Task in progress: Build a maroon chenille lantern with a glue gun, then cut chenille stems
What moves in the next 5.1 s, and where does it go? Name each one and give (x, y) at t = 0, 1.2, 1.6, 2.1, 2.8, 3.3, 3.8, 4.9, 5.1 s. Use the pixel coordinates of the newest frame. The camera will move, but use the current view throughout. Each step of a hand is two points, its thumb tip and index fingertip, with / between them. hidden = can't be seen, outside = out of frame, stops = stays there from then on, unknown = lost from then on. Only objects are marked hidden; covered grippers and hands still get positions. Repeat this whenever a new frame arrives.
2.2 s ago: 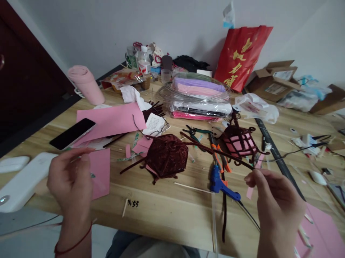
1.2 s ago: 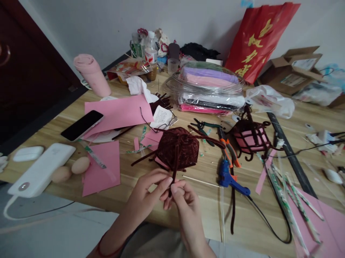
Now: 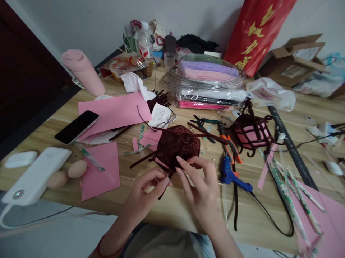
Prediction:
short maroon chenille stem: (170, 176) (152, 171) (152, 164) (149, 165) (152, 165) (154, 166) stops
blue glue gun: (231, 176) (231, 176) (229, 173) (267, 179) (223, 169) (221, 169) (222, 170) (218, 177) (217, 178)
left hand: (168, 178)/(167, 188) (157, 181)/(158, 182) (157, 178)/(156, 178) (152, 178)/(151, 180) (146, 180)/(149, 187) (149, 179)/(151, 188) stops
right hand: (182, 171)/(178, 158) (238, 183)/(240, 167) (238, 182)/(231, 169) (252, 181)/(244, 182) (212, 178)/(211, 171) (209, 177)/(212, 171) (210, 180)/(214, 176) (208, 185)/(213, 183) (208, 188)/(211, 183)

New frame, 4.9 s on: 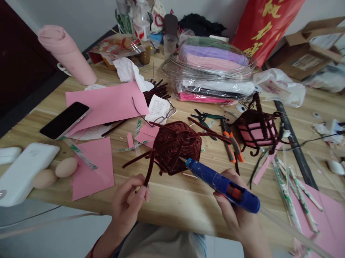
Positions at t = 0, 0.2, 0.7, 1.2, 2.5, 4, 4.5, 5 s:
short maroon chenille stem: (150, 168) (150, 169) (151, 169) (151, 170) (152, 172) (167, 167) (171, 165) (172, 164)
blue glue gun: (222, 186) (221, 187) (221, 187) (220, 192) (214, 200) (225, 181) (237, 191) (237, 191)
left hand: (144, 186)/(146, 195) (144, 186)/(147, 193) (145, 187)/(148, 195) (144, 188)/(147, 195) (145, 190)/(149, 198) (158, 182)/(160, 191) (163, 179)/(165, 188) (163, 177)/(164, 186)
right hand: (210, 192)/(215, 189) (209, 195)/(213, 189) (208, 193)/(211, 186) (208, 200)/(211, 190) (207, 208)/(210, 203) (221, 172)/(215, 164) (193, 153)/(189, 145) (183, 151)/(189, 144)

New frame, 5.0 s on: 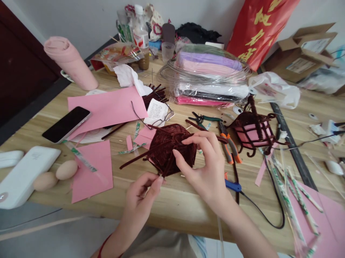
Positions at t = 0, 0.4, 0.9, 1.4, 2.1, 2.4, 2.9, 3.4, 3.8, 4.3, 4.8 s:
short maroon chenille stem: (168, 165) (168, 165) (168, 165) (169, 167) (167, 166) (167, 167) (165, 168) stops
left hand: (161, 178)/(162, 187) (161, 179)/(162, 188) (160, 177)/(161, 188) (164, 180)/(163, 197) (165, 176)/(164, 185) (164, 176)/(163, 189) (165, 174)/(163, 188) (160, 165)/(159, 176) (160, 165)/(159, 172) (161, 166)/(159, 176) (162, 167)/(160, 176)
right hand: (179, 152)/(184, 145) (177, 150)/(183, 145) (179, 149)/(183, 144) (180, 153)/(184, 144) (177, 161)/(182, 144) (176, 163)/(182, 144) (173, 165)/(182, 145) (173, 164)/(182, 145) (172, 166)/(183, 144) (174, 162)/(183, 145) (177, 159)/(184, 144)

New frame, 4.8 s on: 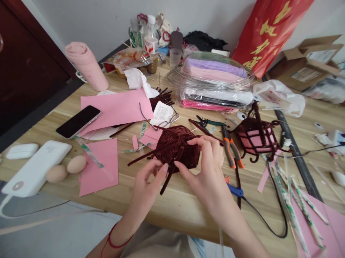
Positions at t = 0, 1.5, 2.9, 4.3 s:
left hand: (167, 166)/(164, 174) (168, 165)/(165, 173) (157, 184)/(166, 186) (124, 124)/(127, 124)
right hand: (182, 159)/(190, 145) (186, 150)/(190, 145) (222, 168)/(210, 169) (211, 178)/(204, 174)

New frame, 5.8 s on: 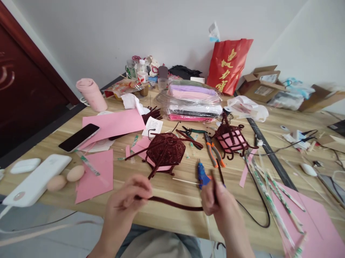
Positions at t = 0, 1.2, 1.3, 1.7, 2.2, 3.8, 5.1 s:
long maroon chenille stem: (179, 206) (168, 208) (168, 208) (173, 219) (165, 178) (134, 151) (149, 145)
green-handled wire cutters: (192, 133) (192, 133) (192, 133) (192, 133) (192, 133) (192, 133) (194, 125)
left hand: (148, 196)/(149, 200) (168, 174)/(170, 168) (168, 173)/(170, 168) (171, 161)/(172, 160) (156, 142)/(152, 140) (112, 130)/(105, 131) (128, 122)/(119, 119)
right hand: (219, 182)/(212, 205) (176, 197)/(172, 194) (176, 197)/(170, 196) (180, 172)/(164, 180) (168, 182)/(166, 204) unknown

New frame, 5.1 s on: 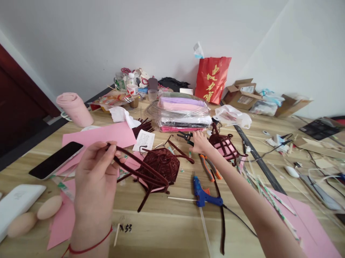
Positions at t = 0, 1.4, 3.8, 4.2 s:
long maroon chenille stem: (143, 171) (169, 172) (88, 169) hidden
green-handled wire cutters: (188, 137) (191, 192) (191, 143) (186, 143)
left hand: (118, 147)/(107, 145) (138, 138)/(132, 135) (83, 139)/(79, 130) (149, 210)/(158, 200)
right hand: (191, 148)/(193, 136) (201, 207)/(174, 177) (187, 149)/(193, 141) (182, 144)/(182, 139)

